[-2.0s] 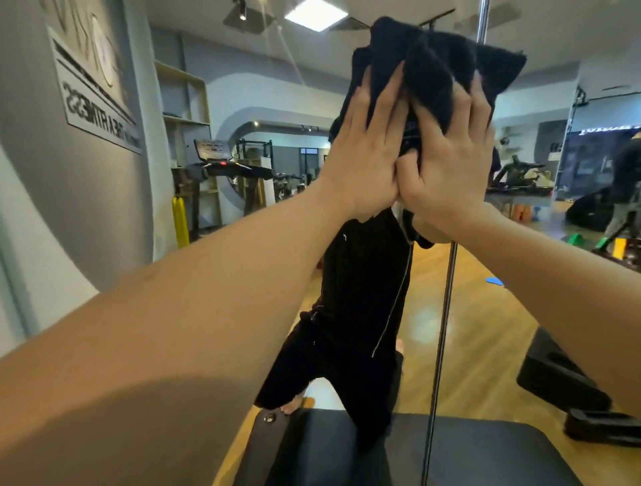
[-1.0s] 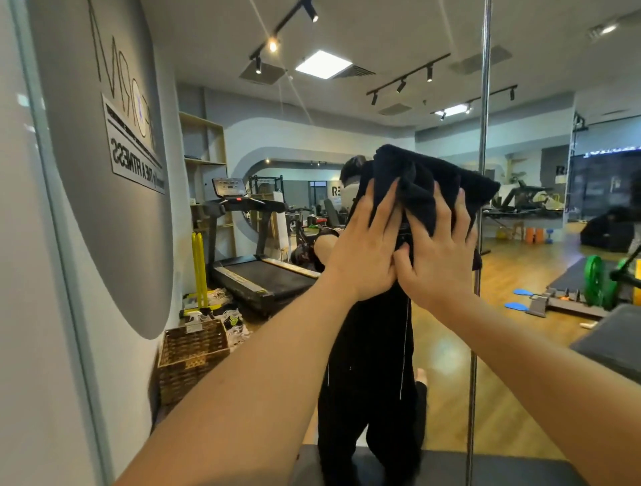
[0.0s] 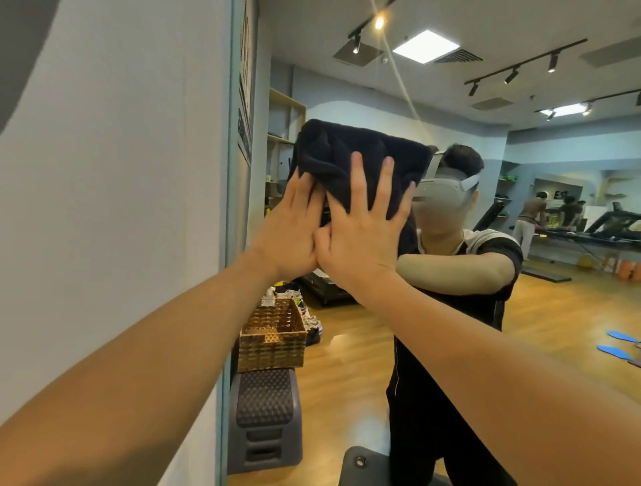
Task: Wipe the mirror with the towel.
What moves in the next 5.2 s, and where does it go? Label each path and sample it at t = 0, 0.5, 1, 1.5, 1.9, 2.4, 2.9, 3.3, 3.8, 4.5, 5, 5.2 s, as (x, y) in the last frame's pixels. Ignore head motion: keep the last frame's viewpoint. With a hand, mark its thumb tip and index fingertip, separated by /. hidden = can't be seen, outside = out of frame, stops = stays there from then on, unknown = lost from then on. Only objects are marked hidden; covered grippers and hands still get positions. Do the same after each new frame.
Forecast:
dark navy towel: (359, 175) (274, 200) (371, 283) (549, 166) (407, 229) outside (572, 212) outside outside outside (545, 366) (458, 346)
left hand: (341, 233)/(332, 174) (267, 254)/(256, 204) (361, 337)/(370, 286) (511, 226)/(519, 154) (396, 286)/(401, 233) outside (547, 283)/(572, 215) outside outside outside (482, 414)/(504, 365) (413, 393)/(423, 344)
right hand: (327, 223)/(333, 174) (249, 238)/(251, 195) (365, 334)/(358, 286) (515, 221)/(526, 160) (400, 287)/(393, 235) outside (555, 284)/(553, 225) outside outside outside (491, 415)/(523, 368) (415, 395)/(440, 350)

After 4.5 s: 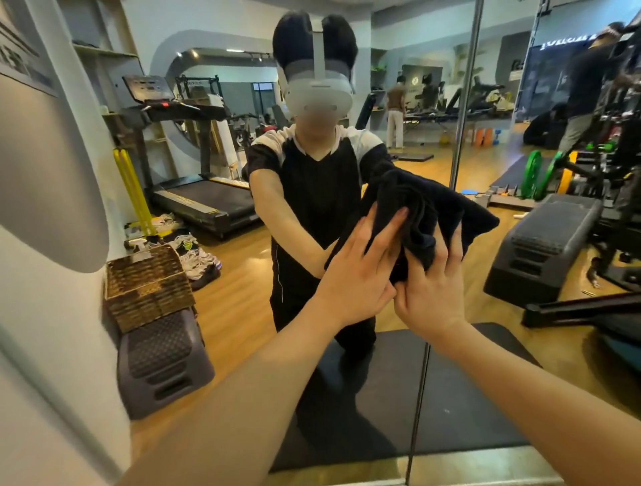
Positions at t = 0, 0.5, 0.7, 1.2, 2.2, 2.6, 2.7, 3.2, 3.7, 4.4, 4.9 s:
dark navy towel: (421, 220) (272, 232) (204, 238) (62, 258) (39, 322) (77, 334) (102, 331) (258, 314) (393, 296) (425, 253) (413, 346)
left hand: (383, 270)/(397, 220) (239, 288)/(245, 242) (182, 293)/(176, 247) (38, 309)/(26, 270) (40, 368)/(28, 337) (102, 388)/(78, 343) (126, 385)/(99, 341) (273, 356)/(250, 313) (373, 338)/(386, 301) (414, 309)/(411, 257) (385, 375)/(396, 343)
right hand: (390, 264)/(404, 220) (247, 286)/(247, 240) (182, 295)/(172, 248) (45, 310)/(15, 271) (44, 362)/(17, 336) (107, 367)/(85, 343) (132, 365)/(109, 342) (305, 352)/(282, 333) (431, 329)/(407, 314) (421, 302)/(416, 268) (423, 403)/(401, 356)

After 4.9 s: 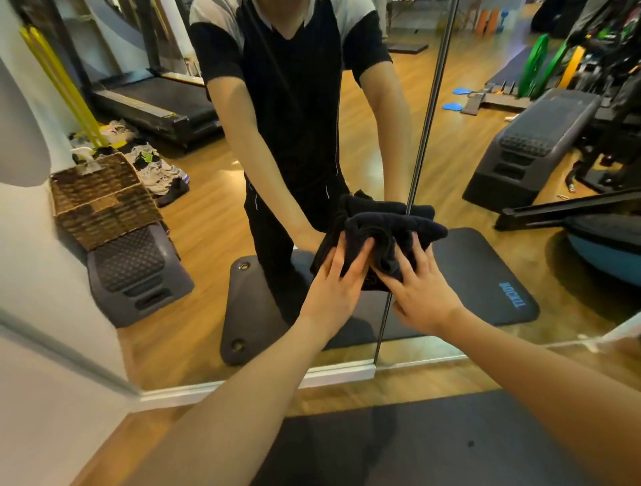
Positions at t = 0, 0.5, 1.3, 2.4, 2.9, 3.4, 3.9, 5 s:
dark navy towel: (386, 243) (323, 260) (99, 303) (102, 336) (192, 325) (320, 307) (361, 304) (303, 337)
left hand: (355, 273)/(368, 240) (277, 293)/(290, 264) (58, 359)/(68, 318) (112, 388)/(107, 346) (200, 381)/(199, 339) (313, 375)/(314, 329) (353, 364)/(354, 319) (289, 385)/(289, 345)
right hand: (392, 297)/(372, 254) (336, 327)/(307, 281) (118, 366)/(69, 325) (134, 368)/(102, 347) (228, 353)/(203, 337) (353, 330)/(334, 320) (383, 328)/(371, 318) (310, 368)/(294, 347)

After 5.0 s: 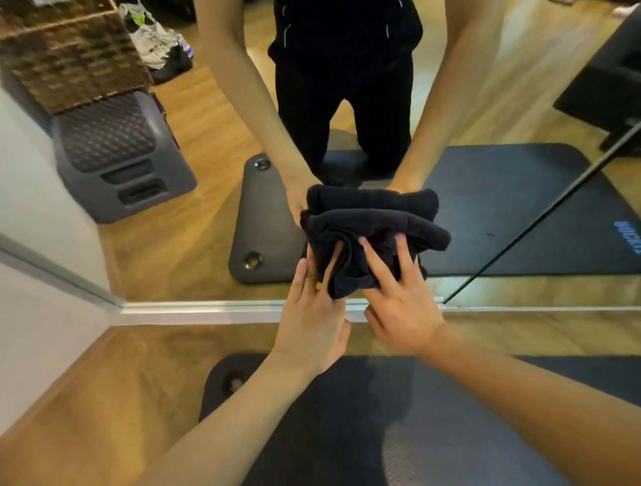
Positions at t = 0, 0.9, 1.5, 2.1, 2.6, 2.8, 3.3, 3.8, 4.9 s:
dark navy towel: (369, 246) (118, 254) (93, 265) (147, 286) (286, 286) (331, 285) (403, 282) (424, 292) (287, 306)
left hand: (339, 316)/(348, 255) (82, 319)/(89, 271) (95, 336)/(88, 293) (176, 348)/(166, 318) (300, 356)/(288, 330) (332, 365)/(324, 324) (395, 352)/(398, 315) (404, 348)/(414, 310) (260, 358)/(266, 321)
right hand: (372, 295)/(352, 261) (119, 298)/(99, 277) (110, 316)/(86, 288) (183, 323)/(162, 296) (326, 323)/(306, 301) (373, 323)/(355, 304) (443, 323)/(426, 303) (446, 336)/(433, 308) (300, 350)/(282, 325)

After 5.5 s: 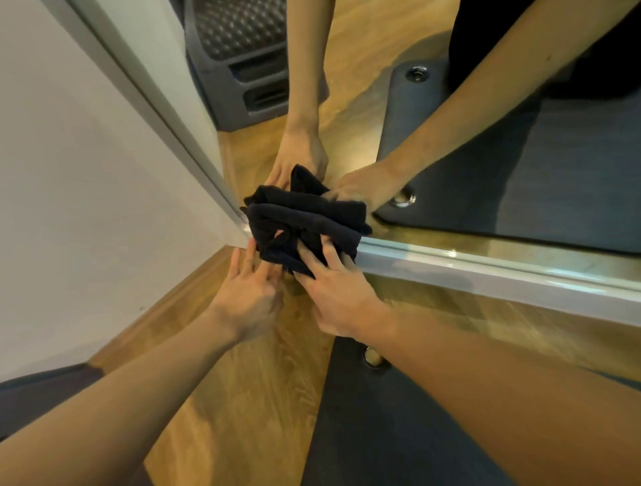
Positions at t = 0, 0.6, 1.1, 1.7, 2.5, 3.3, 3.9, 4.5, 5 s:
dark navy towel: (301, 235) (270, 235) (297, 272) hidden hidden hidden hidden hidden hidden
left hand: (282, 287)/(280, 243) (247, 238)/(239, 220) (259, 253)/(267, 241) outside unknown
right hand: (312, 300)/(290, 259) (294, 243)/(282, 216) (320, 270)/(312, 235) unknown

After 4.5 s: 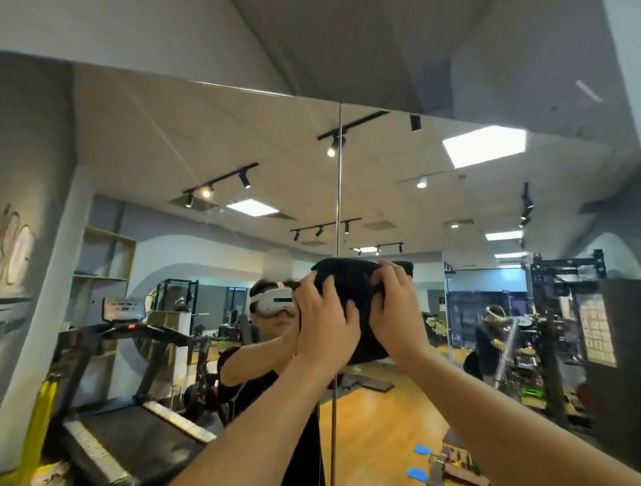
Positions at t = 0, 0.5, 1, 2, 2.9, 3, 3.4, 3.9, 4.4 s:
dark navy towel: (357, 304) (351, 226) (353, 134) (480, 144) (587, 162) (596, 163) (621, 168) (630, 190) (633, 197)
left hand: (347, 300)/(333, 278) (346, 217)/(334, 191) (350, 117)/(335, 99) (487, 131)/(463, 117) (606, 153)/(580, 136) (615, 154)/(588, 138) (640, 161)/(616, 144) outside/(628, 166) outside/(628, 170)
right hand: (378, 296)/(370, 286) (355, 209)/(358, 190) (362, 109)/(360, 118) (493, 123)/(489, 133) (608, 145)/(597, 150) (616, 147)/(604, 149) outside/(633, 157) outside outside

